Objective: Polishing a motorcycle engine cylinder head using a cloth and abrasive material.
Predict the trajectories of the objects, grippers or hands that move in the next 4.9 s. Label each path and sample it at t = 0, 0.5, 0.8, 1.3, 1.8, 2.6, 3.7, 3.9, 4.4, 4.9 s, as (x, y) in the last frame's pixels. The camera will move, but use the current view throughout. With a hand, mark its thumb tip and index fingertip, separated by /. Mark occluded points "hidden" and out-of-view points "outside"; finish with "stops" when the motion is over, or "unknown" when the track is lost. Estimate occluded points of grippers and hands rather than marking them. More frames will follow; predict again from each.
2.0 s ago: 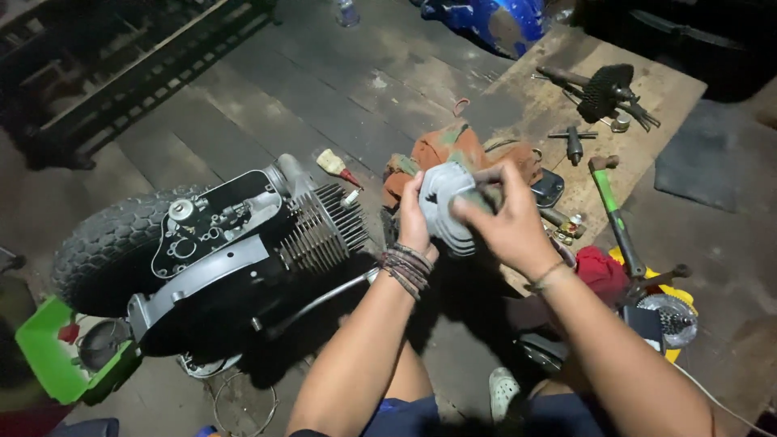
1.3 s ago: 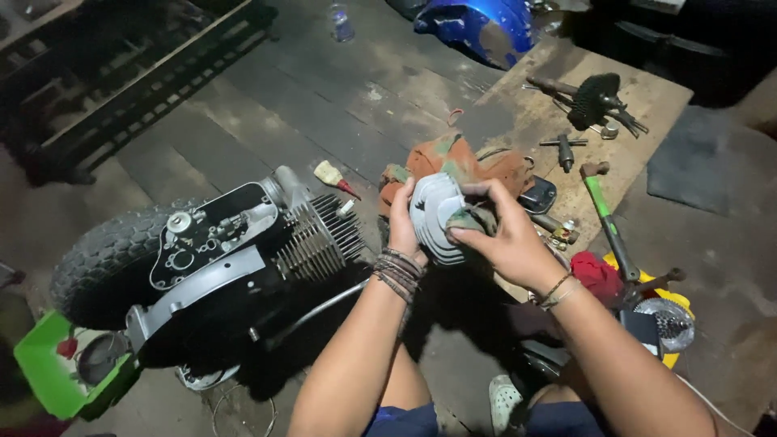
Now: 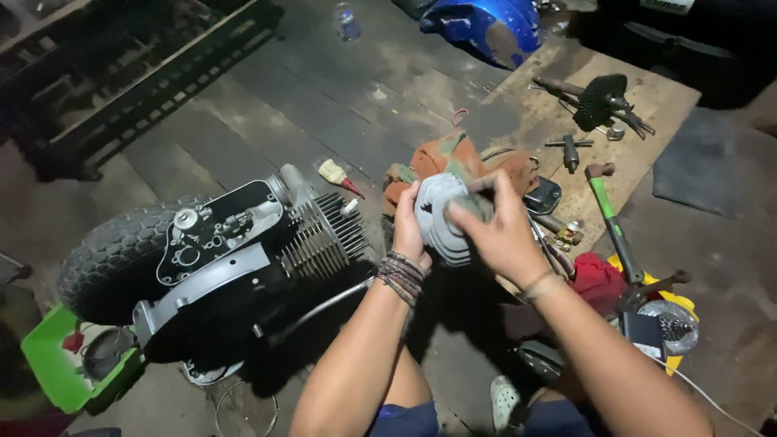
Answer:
silver finned cylinder head: (442, 218) (439, 215) (422, 203) stops
orange cloth with green patches: (464, 166) (465, 166) (482, 191) (490, 219) (493, 212) (470, 185) (460, 185) (461, 188) (463, 188) (461, 181)
left hand: (414, 181)/(435, 183) (409, 179)/(431, 179) (382, 175)/(406, 168) (376, 174)/(402, 170) (373, 172)/(397, 169) (389, 175)/(413, 173) (388, 174)/(413, 174) (387, 175)/(410, 174) (379, 177)/(401, 175) (387, 175)/(411, 173)
right hand: (446, 217)/(468, 189) (460, 190)/(467, 186) (540, 166)/(530, 181) (526, 221)/(545, 234) (537, 206)/(537, 210) (458, 247)/(447, 219) (454, 243)/(439, 214) (452, 246)/(436, 214) (453, 247)/(440, 222) (450, 221)/(447, 215)

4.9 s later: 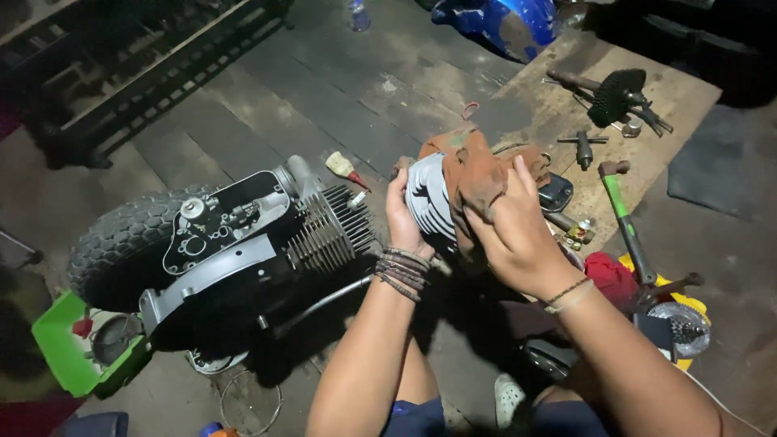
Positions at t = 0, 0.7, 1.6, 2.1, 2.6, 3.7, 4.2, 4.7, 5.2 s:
silver finned cylinder head: (430, 198) (419, 195) (423, 193) (505, 199) (529, 218) (529, 235) (480, 242) (427, 210) (431, 187)
orange cloth with green patches: (477, 174) (483, 181) (490, 172) (479, 157) (478, 173) (470, 174) (479, 184) (493, 206) (485, 175)
left hand: (399, 165)/(424, 164) (380, 168)/(402, 167) (376, 172)/(400, 164) (438, 189)/(465, 182) (483, 206)/(501, 198) (516, 199)/(512, 217) (452, 200)/(478, 206) (391, 177)/(420, 183) (400, 151)/(423, 163)
right hand: (465, 214)/(461, 208) (472, 243)/(468, 230) (504, 214)/(481, 203) (589, 180)/(572, 178) (595, 152)/(585, 172) (560, 160)/(553, 152) (551, 168)/(527, 172) (456, 259)/(464, 261) (447, 222)/(458, 228)

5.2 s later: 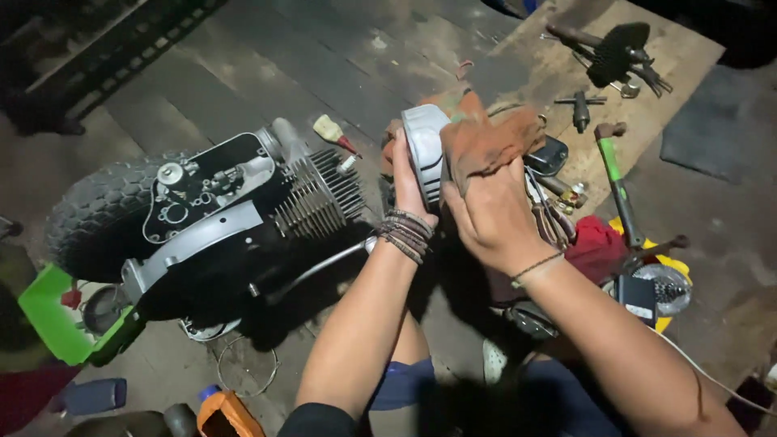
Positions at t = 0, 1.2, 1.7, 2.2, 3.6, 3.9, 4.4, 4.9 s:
silver finned cylinder head: (426, 152) (431, 163) (429, 167) (436, 164) (414, 160) (421, 163) (436, 171) (446, 173)
orange cloth with green patches: (483, 136) (483, 145) (486, 147) (487, 137) (475, 135) (482, 156) (486, 144) (485, 133)
left hand: (393, 111)/(418, 127) (393, 121)/(424, 128) (397, 123)/(424, 131) (405, 121)/(431, 129) (378, 131)/(408, 139) (375, 124)/(416, 134) (407, 124)/(439, 154) (419, 134)/(434, 151)
right hand: (442, 187)/(454, 193) (449, 197)/(468, 209) (444, 195)/(476, 220) (450, 186)/(467, 198) (436, 176)/(452, 207) (443, 213)/(448, 223) (471, 189)/(470, 203) (494, 168)/(478, 176)

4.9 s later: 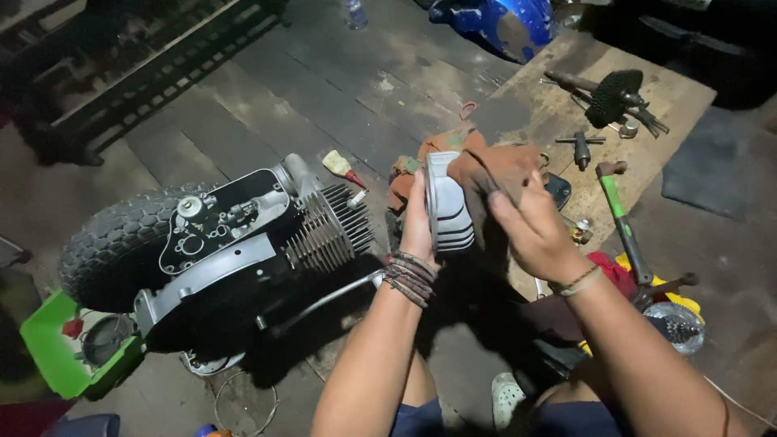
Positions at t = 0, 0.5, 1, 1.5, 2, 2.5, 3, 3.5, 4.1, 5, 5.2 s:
silver finned cylinder head: (448, 204) (457, 208) (466, 215) (476, 234) (477, 230) (477, 230) (478, 230) (473, 223) (474, 229) (443, 208) (463, 224)
left hand: (422, 168)/(436, 182) (438, 174)/(467, 191) (444, 177)/(464, 206) (467, 178)/(464, 180) (448, 183)/(469, 199) (459, 173)/(461, 175) (454, 176)/(458, 177) (451, 174)/(453, 179) (446, 183)/(463, 192) (425, 173)/(445, 177) (442, 167)/(442, 171)
right hand: (495, 200)/(479, 208) (524, 195)/(497, 208) (535, 182)/(503, 215) (510, 194)/(488, 207) (516, 195)/(494, 204) (510, 206)/(492, 191) (509, 206)/(483, 196) (531, 194)/(506, 201) (527, 194)/(520, 218) (484, 215)/(465, 184) (485, 201)/(464, 175)

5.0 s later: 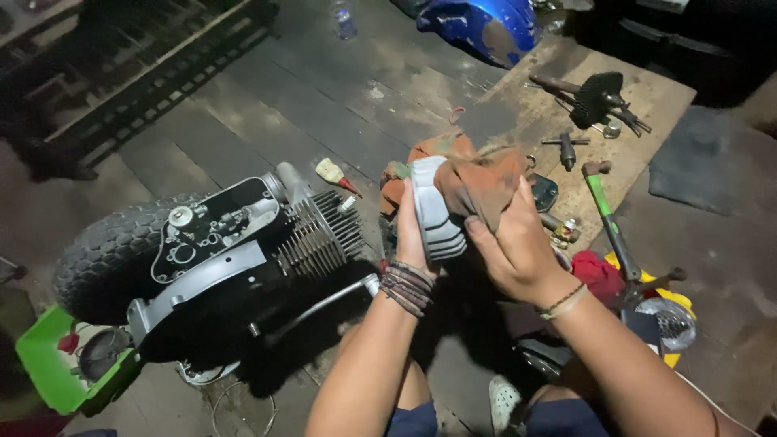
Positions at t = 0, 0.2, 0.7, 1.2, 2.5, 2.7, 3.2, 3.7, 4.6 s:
silver finned cylinder head: (436, 210) (455, 225) (428, 204) (421, 203) (444, 212) (429, 206) (412, 204) (417, 204) (397, 202)
left hand: (416, 176)/(437, 180) (432, 170)/(433, 174) (402, 168)/(437, 173) (399, 170)/(435, 175) (414, 171)/(429, 177) (395, 166)/(427, 172) (399, 160)/(416, 169) (380, 163)/(404, 176) (367, 172)/(405, 168)
right hand: (474, 215)/(454, 186) (474, 202)/(454, 177) (465, 218)/(449, 189) (454, 237)/(443, 204) (472, 217)/(455, 183) (469, 232)/(456, 199) (453, 240)/(442, 209) (452, 227)/(439, 195) (501, 223)/(488, 265)

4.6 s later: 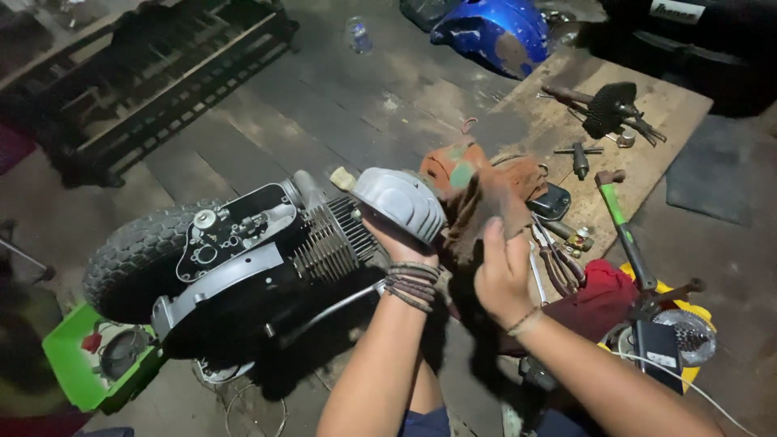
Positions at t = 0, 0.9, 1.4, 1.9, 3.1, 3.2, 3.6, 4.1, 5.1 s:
silver finned cylinder head: (399, 206) (421, 204) (414, 204) (410, 203) (418, 207) (424, 210) (427, 209) (438, 216) (469, 237)
orange cloth with green patches: (483, 188) (487, 182) (487, 181) (481, 189) (479, 184) (474, 180) (478, 181) (473, 178) (463, 183)
left hand: (370, 177)/(408, 174) (363, 192)/(396, 185) (351, 186)/(396, 180) (353, 194)/(391, 185) (367, 195)/(397, 187) (381, 196)/(413, 189) (379, 193)/(412, 187) (385, 190)/(422, 188) (434, 184)/(454, 191)
right hand: (501, 226)/(488, 267) (488, 227)/(469, 188) (554, 174)/(505, 178) (524, 247)/(507, 220) (514, 216)/(498, 186) (499, 216)/(494, 184) (508, 212)/(502, 209) (518, 203)/(511, 195) (518, 198)/(503, 213)

